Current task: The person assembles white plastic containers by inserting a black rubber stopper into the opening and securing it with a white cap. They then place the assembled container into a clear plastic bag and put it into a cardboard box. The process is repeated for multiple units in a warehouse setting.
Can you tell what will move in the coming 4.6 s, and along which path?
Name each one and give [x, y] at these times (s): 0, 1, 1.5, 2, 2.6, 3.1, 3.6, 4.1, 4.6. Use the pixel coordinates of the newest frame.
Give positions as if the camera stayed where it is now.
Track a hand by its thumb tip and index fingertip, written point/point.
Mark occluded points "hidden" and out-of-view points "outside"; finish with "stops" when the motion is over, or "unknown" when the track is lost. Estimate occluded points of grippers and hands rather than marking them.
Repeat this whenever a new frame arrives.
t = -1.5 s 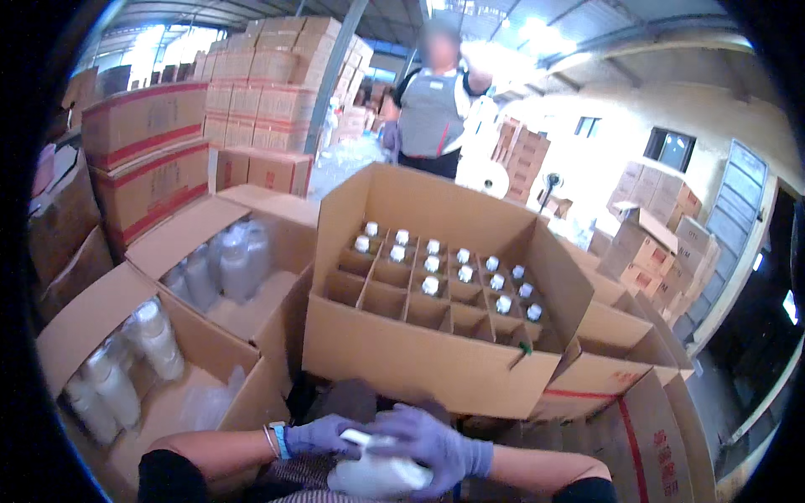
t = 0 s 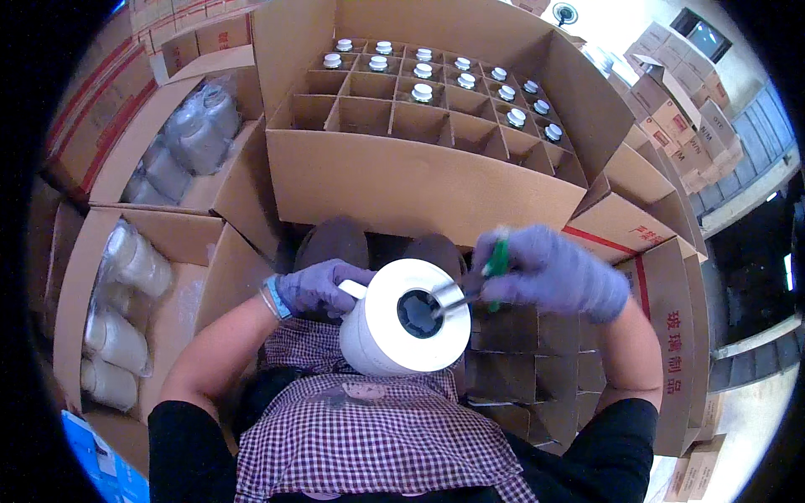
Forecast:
white thermos jug: [396, 324] [406, 290] [383, 283] [383, 283] [383, 283] [383, 283] [383, 283] [376, 281] [484, 260]
green-handled pronged tool: [488, 277] [456, 203] [548, 176] [543, 181] [538, 177] stops
clear plastic bag: [138, 262] [138, 262] [138, 262] [127, 183] [412, 60] [369, 162] [378, 120] [378, 218] [474, 233]
left hand: [357, 310]/[381, 295] [389, 359]/[376, 284] [217, 239]/[192, 211] [116, 181]/[129, 172] outside [348, 182]/[343, 172] [309, 144]/[315, 127] [359, 289]/[344, 266] [445, 262]/[440, 257]
right hand: [488, 296]/[480, 270] [459, 215]/[469, 210] [546, 162]/[557, 162] [555, 175]/[565, 154] [363, 146]/[394, 112] [408, 113]/[404, 106] [432, 199]/[429, 176] [416, 312]/[412, 302] [441, 337]/[496, 314]

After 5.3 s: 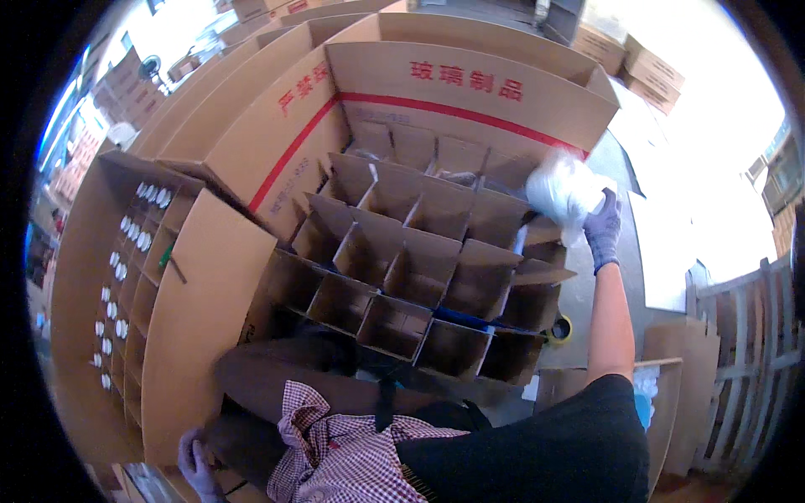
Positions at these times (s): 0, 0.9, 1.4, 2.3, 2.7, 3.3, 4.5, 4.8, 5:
white thermos jug: outside outside outside [267, 456] [154, 488] [172, 486] [235, 331] [247, 323] [248, 315]
white cup-shaped cap: outside outside outside [292, 410] [156, 424] [122, 308] stops
white ring-shaped base: hidden hidden hidden [238, 501] hidden outside [124, 396] stops
left hand: [194, 441]/[196, 431] outside outside [294, 502]/[243, 490] outside outside [147, 394]/[135, 402] [132, 330]/[118, 329] [135, 330]/[125, 336]
right hand: [580, 206]/[603, 190] [370, 222]/[368, 207] [250, 284]/[226, 271] [285, 393]/[280, 404] [167, 445]/[137, 393] [140, 413]/[134, 388] [268, 345]/[269, 283] [276, 331]/[287, 274] [275, 322]/[288, 266]

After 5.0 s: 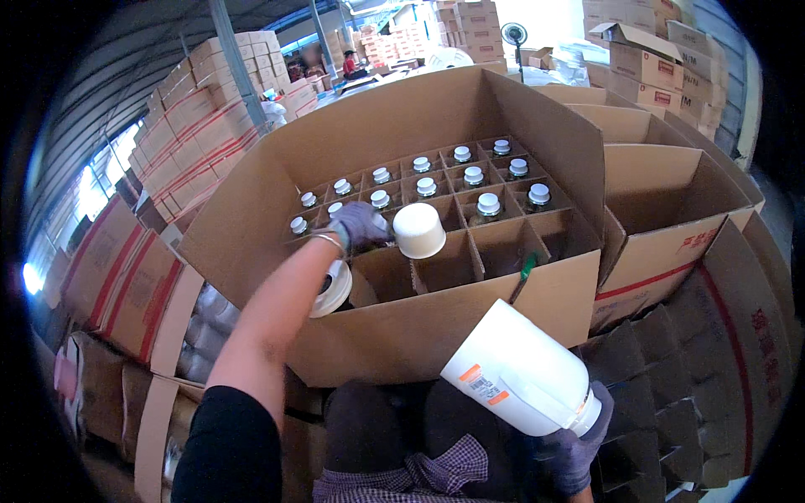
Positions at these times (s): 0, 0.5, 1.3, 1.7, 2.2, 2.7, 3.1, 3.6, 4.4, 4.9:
white thermos jug: [518, 372] [533, 360] [418, 454] [342, 456] [334, 491] [357, 435] [285, 380] [333, 417] [389, 443] [389, 443]
white cup-shaped cap: [419, 230] [419, 230] [419, 230] [419, 230] [419, 230] [419, 230] [327, 343] [425, 430] [397, 486] [397, 486]
white ring-shaped base: [331, 288] [331, 288] [331, 288] [331, 288] [331, 288] [331, 288] [331, 288] [331, 288] [320, 347] [332, 358]
black round stopper: hidden hidden [321, 285] [321, 285] [321, 285] [321, 285] [321, 285] [321, 285] [336, 345] [343, 356]
silver glass flask liner: [376, 225] [210, 363] [342, 475] [399, 481] outside [405, 438] [308, 345] hidden hidden hidden
left hand: [389, 237]/[369, 224] [269, 344]/[202, 227] [383, 481]/[362, 443] [330, 435]/[347, 404] [325, 458]/[356, 433] [292, 438]/[321, 420] [236, 410]/[257, 383] [296, 487]/[290, 454] [291, 390]/[316, 344] [340, 403]/[325, 360]
right hand: [550, 421]/[592, 385] [616, 396]/[607, 368] [476, 419]/[468, 408] outside/[385, 461] outside [337, 318]/[324, 284] [358, 359]/[331, 293] [408, 391]/[411, 389] [332, 309]/[337, 304] [323, 367]/[332, 335]

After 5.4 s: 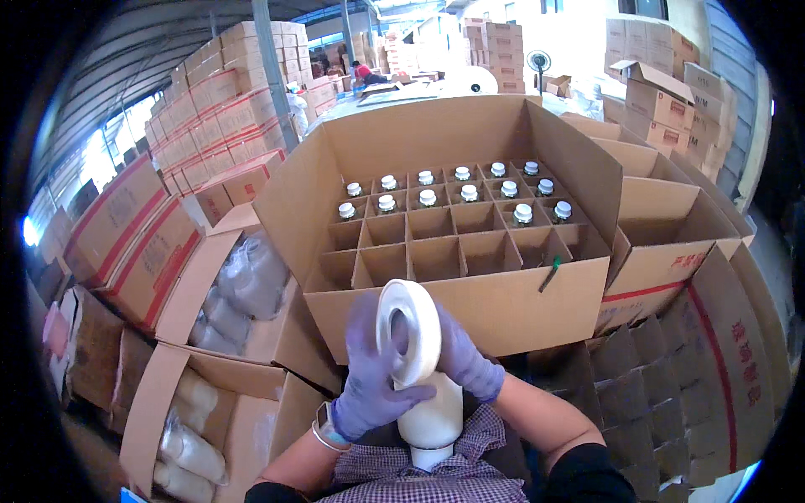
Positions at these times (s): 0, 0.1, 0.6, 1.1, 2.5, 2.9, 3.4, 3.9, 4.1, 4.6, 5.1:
green-handled pronged tool: [552, 270] [552, 270] [552, 270] [552, 270] [552, 270] [552, 270] [552, 265] [522, 355] [507, 434] [518, 395] [496, 428]
white thermos jug: [430, 415] [430, 415] [430, 415] [426, 402] [441, 439] [429, 441] [450, 419] [450, 441] [453, 452] [460, 437] [448, 448]
white ring-shaped base: [407, 332] [386, 340] [416, 325] [423, 356] hidden [436, 412] [461, 392] [473, 433] [474, 445] [493, 413] [463, 441]
black round stopper: [407, 336] [408, 338] [411, 326] hidden hidden hidden [462, 391] [476, 431] [479, 443] [495, 411] [468, 440]
left hand: [418, 368]/[410, 319] [395, 344]/[396, 307] [440, 377]/[417, 326] [401, 355]/[413, 352] [441, 436]/[435, 398] [417, 453]/[413, 407] [428, 453]/[414, 405] [411, 450]/[441, 413] [417, 446]/[450, 418] [452, 494]/[434, 429] [408, 456]/[435, 418]
right hand: [406, 339]/[403, 306] [402, 344]/[407, 304] [413, 323]/[414, 304] [445, 348]/[430, 352] [436, 457]/[408, 414] [443, 445]/[411, 393] [528, 240]/[548, 230] [513, 360]/[504, 349] [503, 453]/[494, 448] [490, 387]/[500, 387] [494, 446]/[479, 446]

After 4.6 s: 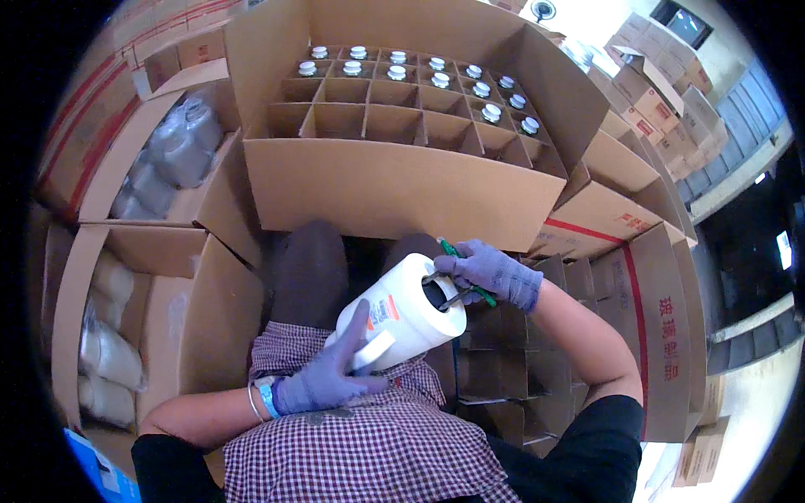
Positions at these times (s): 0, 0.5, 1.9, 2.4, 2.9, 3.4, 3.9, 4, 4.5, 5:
green-handled pronged tool: [463, 279] [449, 304] [542, 165] [539, 166] [532, 173] stops
white thermos jug: [396, 317] [382, 329] [360, 279] [360, 279] [360, 279] [360, 279] [360, 279] [360, 279] [361, 267] [560, 307]
white cup-shaped cap: hidden hidden [357, 345] [357, 345] [357, 345] [357, 345] [357, 345] [357, 345] [352, 346] [506, 438]
white ring-shaped base: [435, 294] [398, 323] [366, 223] [366, 223] [366, 223] [366, 223] [366, 223] [366, 223] hidden hidden
black round stopper: [435, 294] [401, 323] hidden hidden hidden hidden hidden hidden hidden hidden
clear plastic bag: [112, 356] [112, 356] [112, 356] [106, 353] [95, 88] [377, 109] [349, 139] [352, 174] [353, 249] [556, 286]
left hand: [385, 386]/[367, 305] [338, 335]/[368, 293] [247, 283]/[237, 245] [99, 335]/[94, 333] unknown
right hand: [435, 265]/[442, 270] [443, 327]/[430, 321] [540, 162]/[545, 158] [529, 177]/[537, 165] [343, 264]/[359, 164] [358, 127]/[355, 126] [404, 203]/[407, 193] [401, 219]/[404, 211] [381, 359]/[385, 326] [530, 350]/[572, 340]

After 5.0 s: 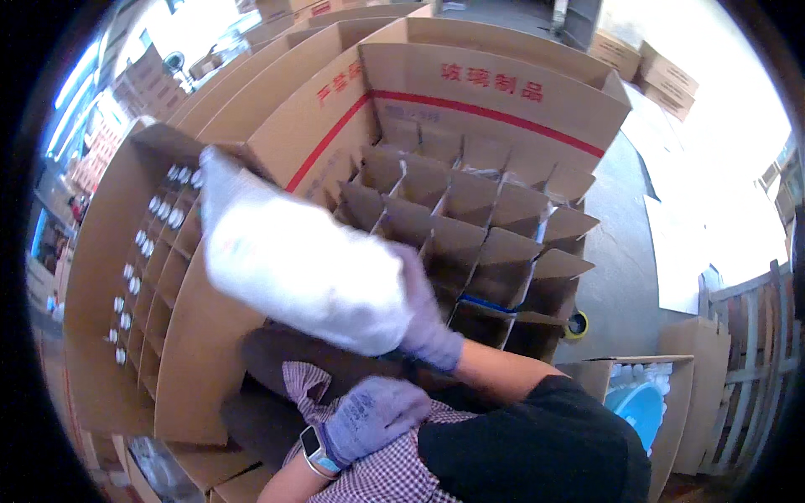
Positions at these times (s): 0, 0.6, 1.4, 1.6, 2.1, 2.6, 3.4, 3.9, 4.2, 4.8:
white thermos jug: [308, 270] [579, 236] hidden hidden hidden hidden hidden hidden hidden hidden
white cup-shaped cap: [485, 343] [601, 234] hidden hidden hidden hidden hidden hidden hidden hidden
clear plastic bag: [296, 258] [573, 237] hidden hidden hidden hidden hidden hidden hidden hidden
white thermos jug: outside outside outside outside outside outside outside outside hidden [139, 444]
white cup-shaped cap: outside outside outside outside outside outside hidden hidden [166, 474] [148, 283]
left hand: [409, 406]/[406, 396] [213, 426]/[216, 419] outside unknown
right hand: [354, 313]/[378, 247] [592, 248]/[612, 231] [409, 164]/[408, 153] [382, 180]/[379, 169] [310, 248]/[305, 237] [326, 263]/[319, 253] [321, 307]/[309, 300] [288, 321]/[277, 314] [206, 425]/[198, 423] [153, 292]/[133, 264]

